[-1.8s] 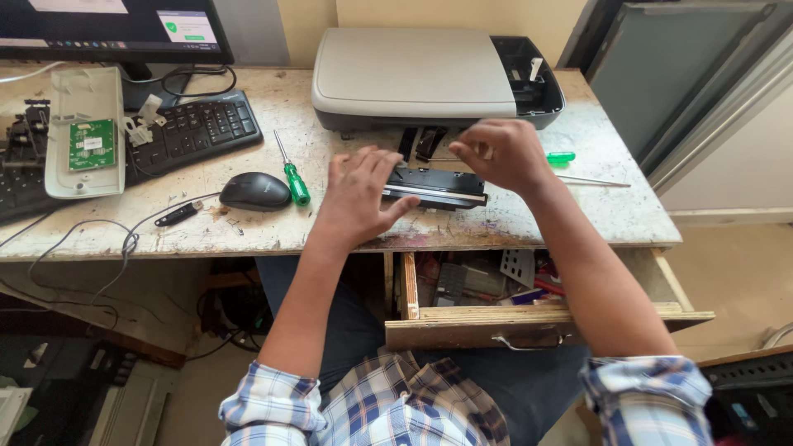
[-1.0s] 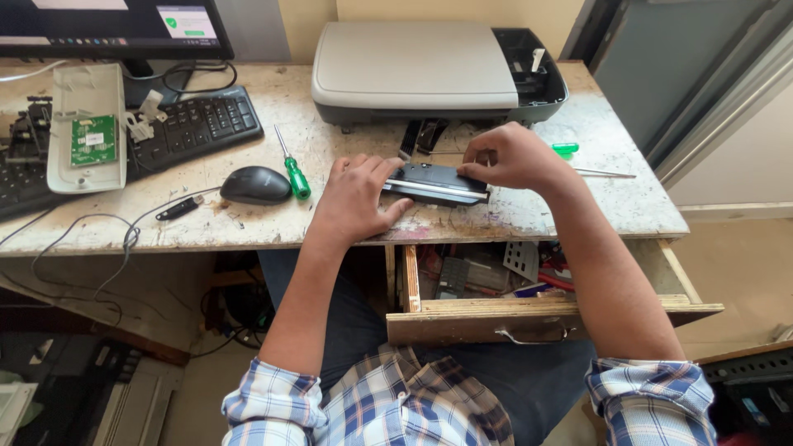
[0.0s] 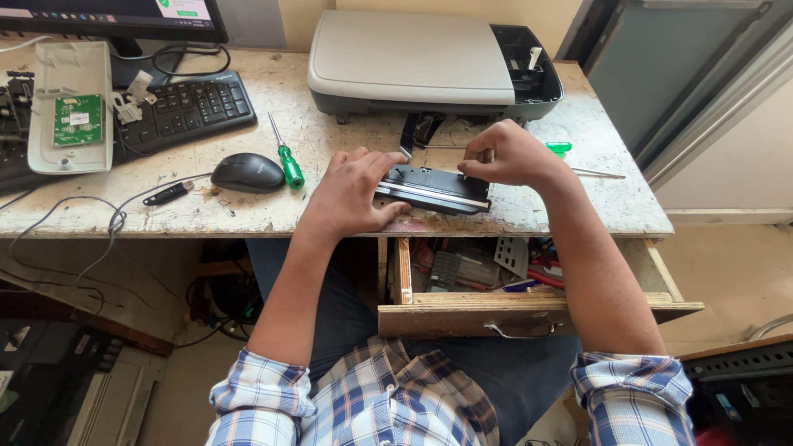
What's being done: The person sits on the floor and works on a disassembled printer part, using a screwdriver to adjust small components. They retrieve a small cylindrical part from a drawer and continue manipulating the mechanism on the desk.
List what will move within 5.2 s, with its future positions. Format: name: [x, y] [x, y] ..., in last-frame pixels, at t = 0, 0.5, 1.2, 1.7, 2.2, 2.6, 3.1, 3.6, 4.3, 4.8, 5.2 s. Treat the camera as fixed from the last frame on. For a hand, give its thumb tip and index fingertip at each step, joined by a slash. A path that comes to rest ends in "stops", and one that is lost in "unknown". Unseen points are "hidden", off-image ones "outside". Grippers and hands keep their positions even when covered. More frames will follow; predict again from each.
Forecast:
black scanner bar assembly: [429, 191] [428, 184] [433, 174] [434, 171] stops
wooden drawer with metal handle: [533, 282] [533, 282] [530, 291] [535, 310] [542, 309] stops
left hand: [405, 212]/[404, 159] [407, 211]/[401, 158] [408, 193]/[389, 151] [408, 189]/[389, 151] [410, 187]/[389, 151] [409, 188]/[389, 154] [408, 188]/[390, 156] [408, 188]/[391, 158] stops
right hand: [464, 168]/[466, 167] [465, 173]/[458, 167] [490, 121]/[496, 127] [517, 139]/[511, 148] [517, 137]/[508, 150] [503, 145]/[505, 157] [464, 275]/[451, 271] [447, 228]/[443, 215] [443, 244]/[437, 223] [440, 222]/[436, 207] [440, 221]/[438, 201]

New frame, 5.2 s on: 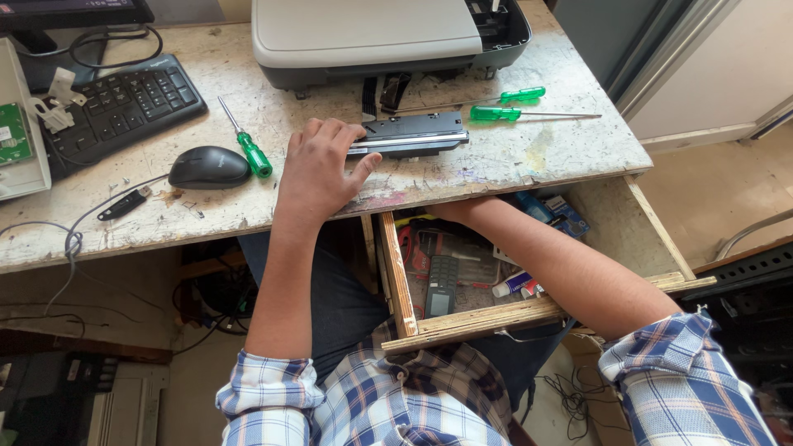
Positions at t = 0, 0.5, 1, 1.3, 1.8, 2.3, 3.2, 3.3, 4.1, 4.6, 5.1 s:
black scanner bar assembly: [404, 134] [405, 135] [405, 134] [405, 135] [400, 136] [402, 136] [395, 119] stops
round metal part covered in screws: hidden hidden hidden hidden hidden [405, 181] [379, 170] stops
left hand: [380, 159]/[359, 133] [380, 160]/[359, 134] [380, 159]/[358, 134] [380, 158]/[358, 133] [377, 161]/[355, 135] [361, 166]/[358, 145] [373, 187]/[377, 155] [375, 186]/[376, 154] [379, 174]/[371, 136] [380, 199]/[381, 139] [384, 198]/[379, 144]
right hand: [417, 190]/[413, 170] [420, 194]/[415, 178] [402, 193]/[396, 174] [426, 207]/[417, 201] [429, 238]/[421, 232] [420, 168]/[420, 171] [404, 156]/[394, 154] [401, 163]/[393, 151] [399, 167]/[388, 134] [394, 163]/[392, 148] [397, 156]/[397, 146]

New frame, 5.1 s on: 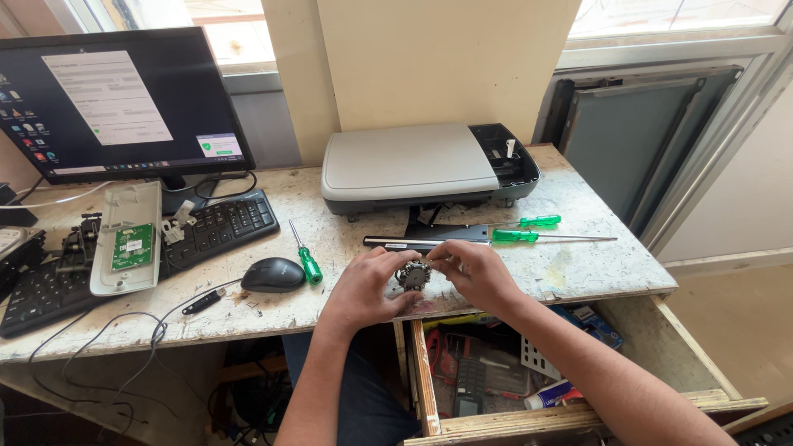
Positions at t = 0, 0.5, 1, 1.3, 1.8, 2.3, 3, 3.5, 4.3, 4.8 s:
left hand: [420, 301]/[417, 257] [420, 301]/[420, 256] [421, 298]/[417, 253] [422, 303]/[418, 256] [421, 299]/[417, 255] [423, 300]/[416, 255] [413, 293]/[406, 244] [420, 290]/[404, 248] [430, 290]/[410, 250] [426, 296]/[410, 257]
right hand: [431, 266]/[431, 258] [425, 278]/[424, 262] [440, 250]/[435, 248] [460, 233]/[449, 234] [433, 264]/[428, 259] [428, 273]/[427, 259] [428, 290]/[418, 248] [426, 280]/[418, 254] [490, 399]/[469, 382] [503, 410]/[479, 399]

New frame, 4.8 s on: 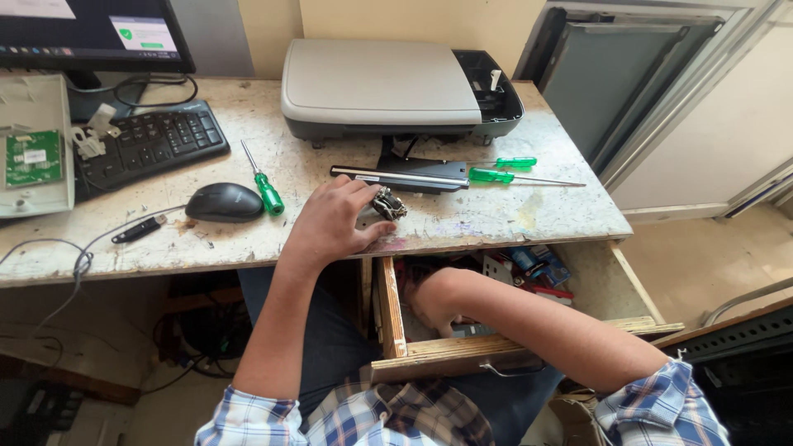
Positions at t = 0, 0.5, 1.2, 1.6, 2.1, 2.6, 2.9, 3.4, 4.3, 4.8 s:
round metal part covered in screws: [385, 206] [383, 204] [383, 202] [388, 203] [385, 208] [374, 204] [373, 203] [373, 192] [380, 202] [381, 203]
black keypad mobile phone: hidden [452, 325] [582, 199] [561, 219] [561, 219] [561, 219] [561, 219] [561, 219] [561, 219] hidden
left hand: [393, 230]/[376, 187] [391, 228]/[372, 185] [392, 228]/[374, 184] [393, 227]/[377, 186] [375, 211]/[373, 198] [366, 199]/[365, 188] [364, 198]/[368, 184] [367, 212]/[370, 175] [384, 224]/[377, 174] [383, 226]/[377, 177]
right hand: [458, 340]/[435, 329] [444, 310]/[426, 304] [571, 165]/[557, 167] [478, 162]/[482, 154] [384, 183]/[385, 177] [382, 196]/[379, 180] [380, 211]/[377, 190] [412, 269]/[383, 256] [391, 190]/[392, 182] [388, 194]/[389, 184]

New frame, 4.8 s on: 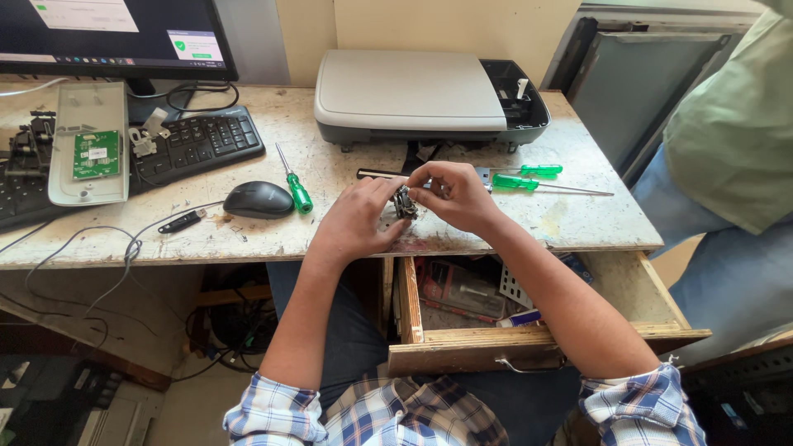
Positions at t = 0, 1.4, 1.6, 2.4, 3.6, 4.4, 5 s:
right hand: [411, 194]/[412, 185] [410, 189]/[408, 181] [411, 190]/[409, 180] [401, 214]/[401, 189] [415, 193]/[416, 187] [414, 192]/[416, 187] [420, 204]/[420, 198]

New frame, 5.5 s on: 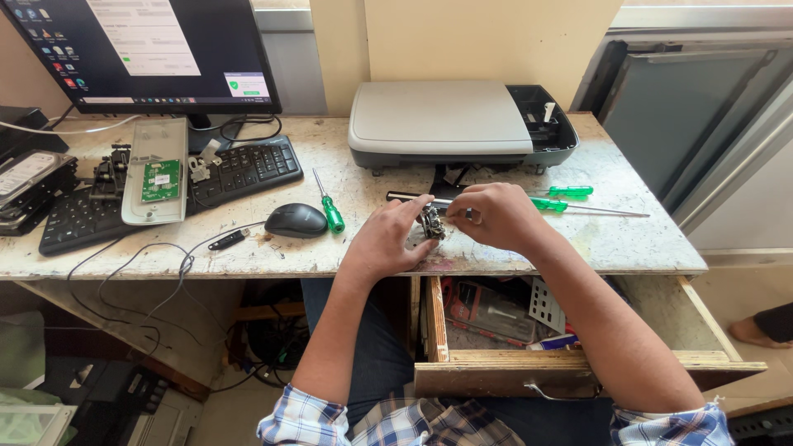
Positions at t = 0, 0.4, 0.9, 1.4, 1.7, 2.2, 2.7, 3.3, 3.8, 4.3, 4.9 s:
right hand: [449, 222]/[451, 218] [454, 218]/[451, 214] [450, 216]/[449, 212] [453, 212]/[453, 209] [451, 214]/[450, 213] [453, 212]/[453, 210] [453, 210]/[453, 206] [455, 208]/[455, 204] [459, 207]/[459, 202] [448, 213]/[450, 208] [455, 211]/[458, 206]

